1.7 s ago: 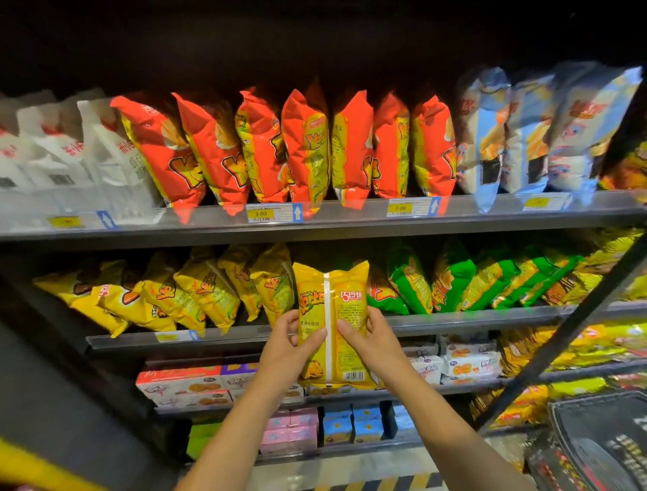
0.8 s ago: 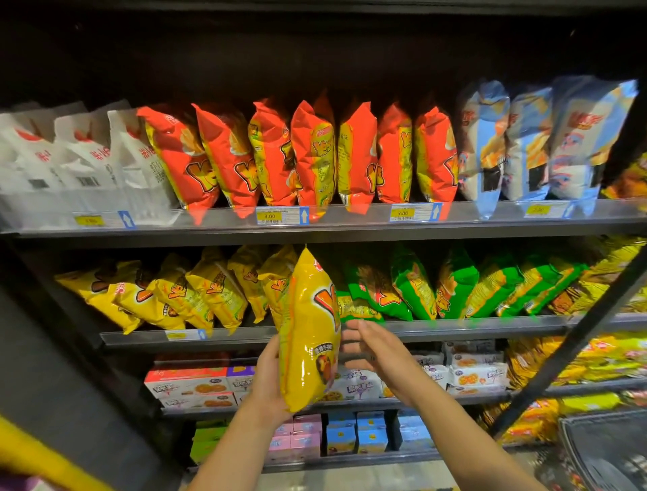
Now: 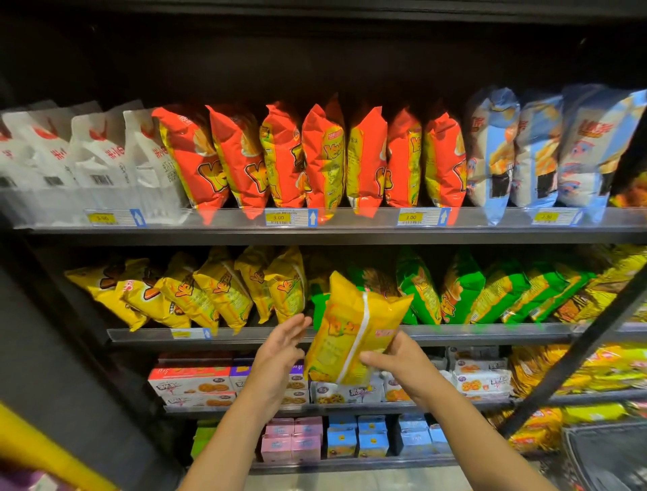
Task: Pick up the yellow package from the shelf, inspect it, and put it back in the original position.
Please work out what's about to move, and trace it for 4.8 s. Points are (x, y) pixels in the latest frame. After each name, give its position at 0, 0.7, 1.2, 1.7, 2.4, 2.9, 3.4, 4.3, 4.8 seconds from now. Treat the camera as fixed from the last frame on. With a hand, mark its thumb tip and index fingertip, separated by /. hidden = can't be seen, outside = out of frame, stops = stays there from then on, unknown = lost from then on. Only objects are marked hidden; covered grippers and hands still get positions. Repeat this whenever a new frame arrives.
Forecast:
yellow snack bag: (354, 332) (373, 332) (360, 318) (323, 311) (290, 310) (281, 296) (302, 283) (332, 263) (328, 268)
green snack bag: (321, 304) (321, 304) (321, 304) (321, 304) (321, 304) (321, 304) (347, 265) (379, 249) (372, 249)
green snack bag: (382, 286) (382, 286) (382, 286) (382, 286) (382, 286) (382, 286) (382, 286) (402, 263) hidden
left hand: (301, 356)/(305, 320) (300, 313)/(311, 304) (336, 318)/(334, 298) (349, 337)/(312, 293) (292, 331)/(275, 309) (286, 323)/(262, 307) (306, 315)/(282, 297) (337, 282)/(316, 284) (340, 292)/(315, 296)
right hand: (358, 359)/(362, 332) (381, 313)/(361, 320) (348, 324)/(367, 303) (347, 341)/(347, 305) (327, 336)/(327, 308) (319, 330)/(314, 294) (346, 318)/(342, 295) (381, 292)/(376, 274) (378, 285)/(377, 268)

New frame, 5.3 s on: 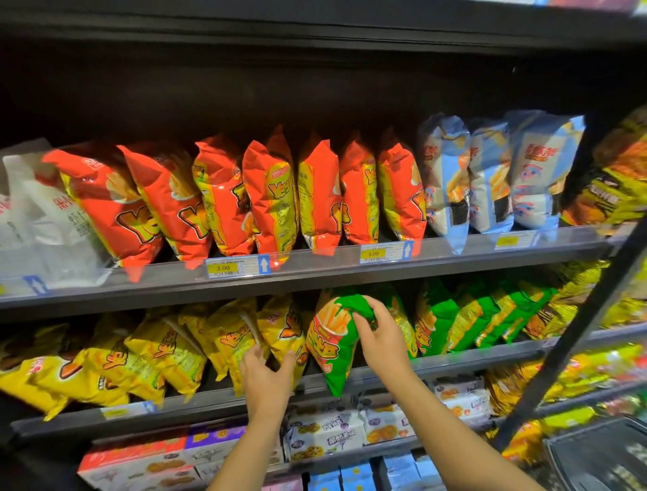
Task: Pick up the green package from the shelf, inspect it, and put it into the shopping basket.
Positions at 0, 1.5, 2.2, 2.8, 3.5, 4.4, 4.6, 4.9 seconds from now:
green snack bag: (335, 339) (378, 386) (352, 394) (365, 389) (345, 388) (344, 406) (337, 410) (348, 404)
left hand: (291, 350)/(261, 346) (329, 344)/(323, 340) (333, 402)/(317, 367) (310, 340)/(310, 342) (324, 369)/(321, 353) (321, 387)/(318, 367) (306, 383)/(311, 369) (320, 380)/(311, 365)
right hand: (356, 316)/(355, 300) (380, 363)/(368, 354) (358, 407)/(360, 370) (369, 358)/(356, 364) (383, 337)/(358, 346) (346, 378)/(342, 361) (357, 378)/(356, 368) (348, 380)/(342, 365)

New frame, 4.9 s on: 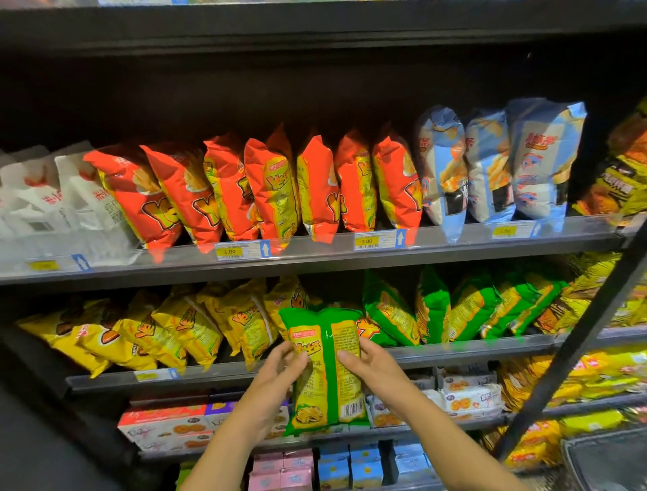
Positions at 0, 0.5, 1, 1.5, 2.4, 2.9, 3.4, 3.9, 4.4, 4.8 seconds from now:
green snack bag: (325, 368) (302, 352) (282, 337) (309, 318) (323, 309) (323, 311) (318, 305) stops
green snack bag: (372, 329) (372, 329) (354, 318) (369, 306) (367, 301) (373, 303) (407, 372) (407, 372) (389, 370) (395, 368)
left hand: (311, 353)/(307, 341) (310, 350)/(292, 337) (290, 334)/(261, 321) (320, 318)/(291, 308) (343, 311)/(310, 316) (339, 317)/(304, 316) (384, 370)/(347, 337) (391, 372)/(363, 345) (363, 366)/(358, 351) (386, 361)/(374, 350)
right hand: (339, 356)/(336, 343) (346, 348)/(349, 333) (339, 350)/(338, 314) (377, 329)/(371, 301) (376, 319)/(376, 296) (375, 310)/(370, 291) (399, 339)/(392, 334) (415, 343)/(412, 330) (409, 355)/(402, 352) (388, 362)/(386, 339)

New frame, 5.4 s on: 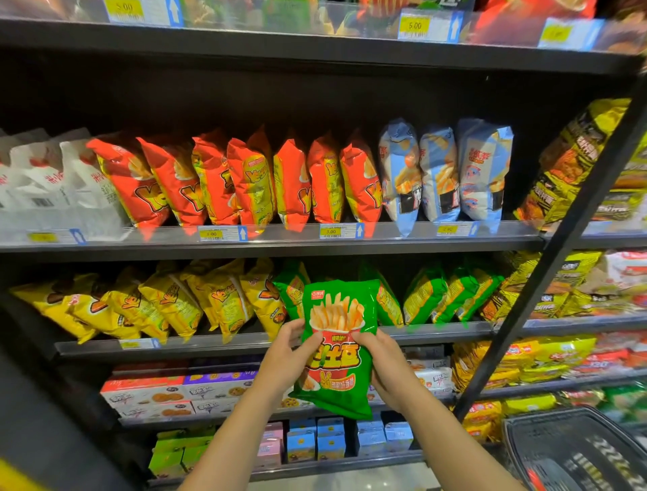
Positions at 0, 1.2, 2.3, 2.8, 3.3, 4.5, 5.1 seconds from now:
green snack bag: (338, 346) (552, 384) (644, 416) (574, 472) outside (528, 488) (528, 488)
left hand: (321, 331)/(307, 320) (553, 370)/(532, 358) (631, 396)/(625, 392) (566, 450)/(552, 444) (526, 477)/(506, 479) (600, 434)/(585, 419) (601, 409)/(570, 379)
right hand: (350, 337)/(344, 330) (586, 386)/(579, 379) outside (592, 466)/(590, 472) (545, 490)/outside (622, 444)/(640, 449) (625, 409)/(637, 390)

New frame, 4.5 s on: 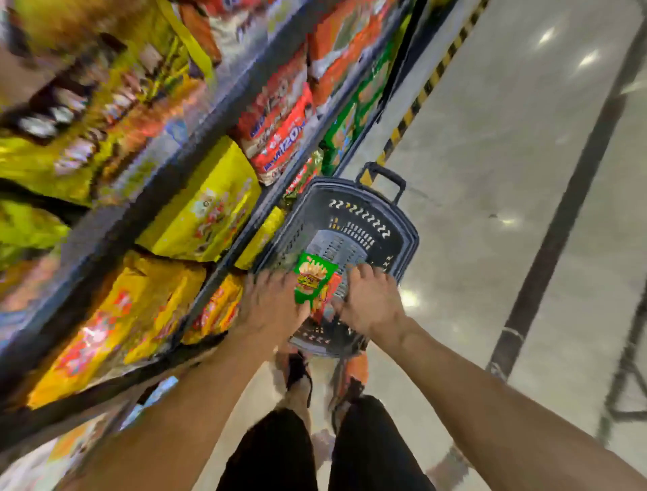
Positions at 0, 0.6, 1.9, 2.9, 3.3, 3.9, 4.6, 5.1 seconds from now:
left hand: (307, 303)/(291, 279) outside unknown
right hand: (331, 296)/(352, 269) outside/(243, 457) unknown

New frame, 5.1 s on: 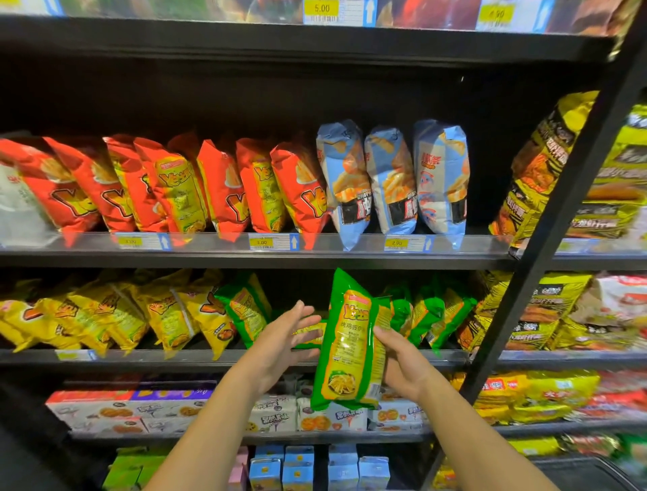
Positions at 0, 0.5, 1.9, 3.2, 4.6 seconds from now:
green snack bag: (351, 342) (332, 335) (334, 357) (326, 343) (255, 322)
green snack bag: (308, 332) (308, 332) (308, 332) (308, 332) (295, 285)
left hand: (304, 305)/(315, 310) (319, 329)/(324, 322) (318, 340)/(319, 334) (326, 350)/(313, 331) (256, 326)/(238, 313)
right hand: (366, 330)/(356, 327) (370, 308)/(353, 317) (354, 348)/(349, 332) (337, 341)/(336, 332) (308, 327)/(311, 305)

